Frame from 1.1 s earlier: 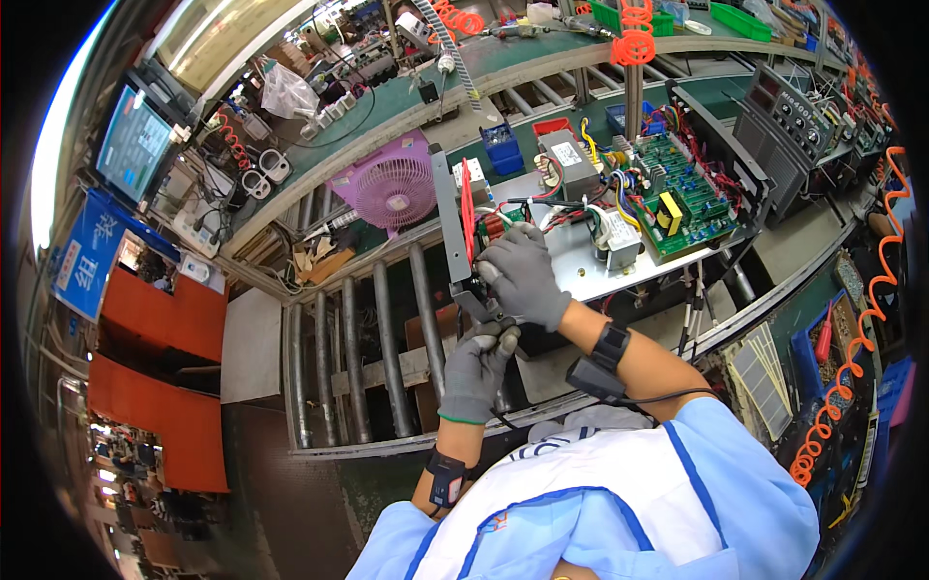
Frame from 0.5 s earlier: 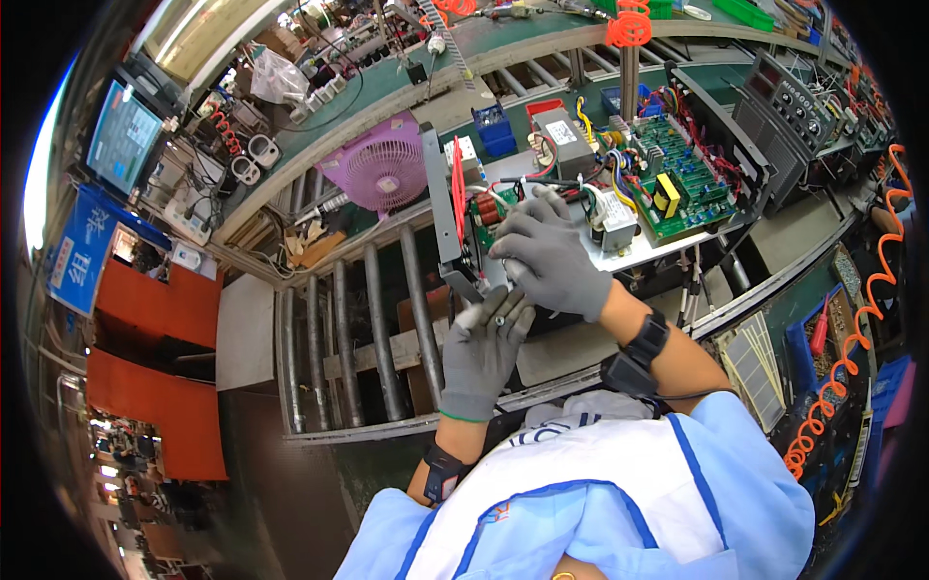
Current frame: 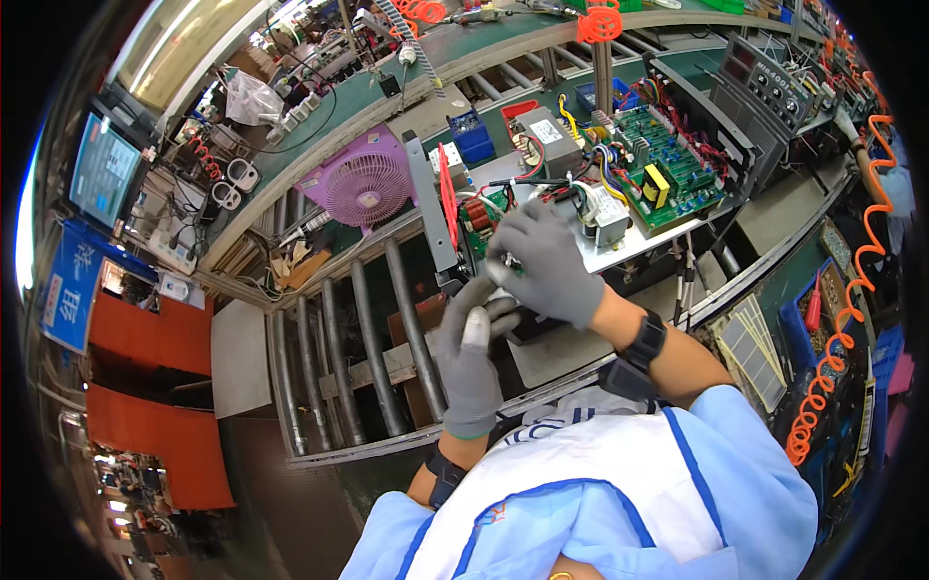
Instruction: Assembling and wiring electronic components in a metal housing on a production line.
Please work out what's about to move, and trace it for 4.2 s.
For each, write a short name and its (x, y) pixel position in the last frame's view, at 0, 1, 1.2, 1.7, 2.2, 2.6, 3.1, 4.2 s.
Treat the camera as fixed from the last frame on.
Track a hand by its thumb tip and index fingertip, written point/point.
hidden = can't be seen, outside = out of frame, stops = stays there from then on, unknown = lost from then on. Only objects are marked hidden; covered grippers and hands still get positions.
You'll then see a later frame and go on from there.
silver pneumatic screwdriver with orange coiled hose: (549, 7) (549, 7) (549, 7) (549, 7) (549, 7) (549, 7) (558, 12) (551, 211)
left hand: (463, 310)/(485, 276) (439, 263)/(400, 224) (435, 265)/(394, 228) (430, 268)/(388, 240) (430, 265)/(386, 244) (458, 264)/(409, 249) (499, 268)/(455, 257) (485, 296)/(386, 281)
right hand: (498, 272)/(504, 263) (462, 247)/(467, 236) (457, 253)/(462, 238) (454, 251)/(459, 245) (497, 256)/(481, 248) (512, 53)/(505, 44) (571, 25)/(564, 8) (618, 215)/(548, 201)

